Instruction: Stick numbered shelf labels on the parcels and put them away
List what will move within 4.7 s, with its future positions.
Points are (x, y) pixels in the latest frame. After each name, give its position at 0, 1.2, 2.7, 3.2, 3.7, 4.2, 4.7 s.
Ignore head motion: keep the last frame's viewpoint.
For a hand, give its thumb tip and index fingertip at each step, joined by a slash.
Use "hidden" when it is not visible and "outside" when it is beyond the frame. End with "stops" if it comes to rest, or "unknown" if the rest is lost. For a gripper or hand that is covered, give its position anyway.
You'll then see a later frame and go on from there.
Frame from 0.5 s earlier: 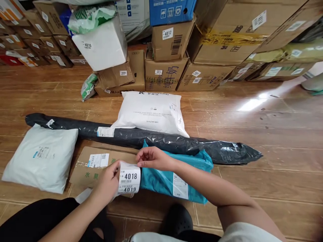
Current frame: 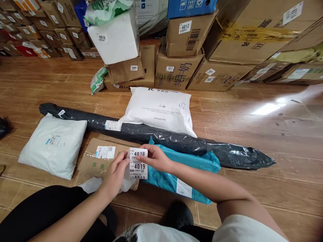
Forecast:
white label backing strip: (136, 169) (123, 178) hidden hidden (93, 151) (111, 185) (125, 195)
number label 4018: (139, 155) (127, 158) (82, 152) (73, 149) (70, 147) stops
number label 4019: (139, 167) (127, 172) hidden hidden hidden (121, 149) (134, 145)
number label 4021: (138, 177) (124, 185) hidden hidden hidden (118, 164) (132, 158)
left hand: (130, 156)/(133, 152) (126, 160)/(126, 163) unknown
right hand: (136, 159)/(138, 156) (131, 155)/(132, 153) (81, 149)/(83, 148) (72, 151)/(71, 147) unknown

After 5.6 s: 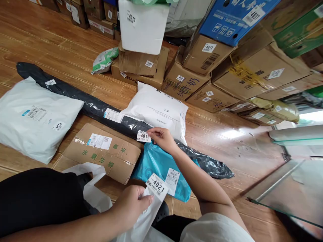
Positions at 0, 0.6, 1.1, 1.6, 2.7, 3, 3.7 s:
white label backing strip: (145, 215) (157, 203) (158, 204) (162, 212) (152, 210) (154, 207) (152, 200)
number label 4019: (144, 136) (121, 177) (123, 181) (126, 158) (137, 161) stops
number label 4021: (157, 186) (163, 190) (167, 197) (162, 195) (161, 190) (162, 188) (162, 183)
flat cardboard box with green print: (102, 152) (103, 151) (92, 142) stops
left hand: (157, 194)/(143, 205) (157, 204)/(149, 214) (160, 214)/(148, 223) (155, 209)/(145, 221) (162, 191)/(154, 192) (163, 187)/(149, 195) (161, 180)/(156, 184)
right hand: (147, 132)/(146, 133) (122, 166)/(123, 172) (119, 179)/(120, 173) (122, 159)/(122, 157) (166, 203)/(160, 186) (171, 192)/(164, 186) (168, 183)/(162, 180)

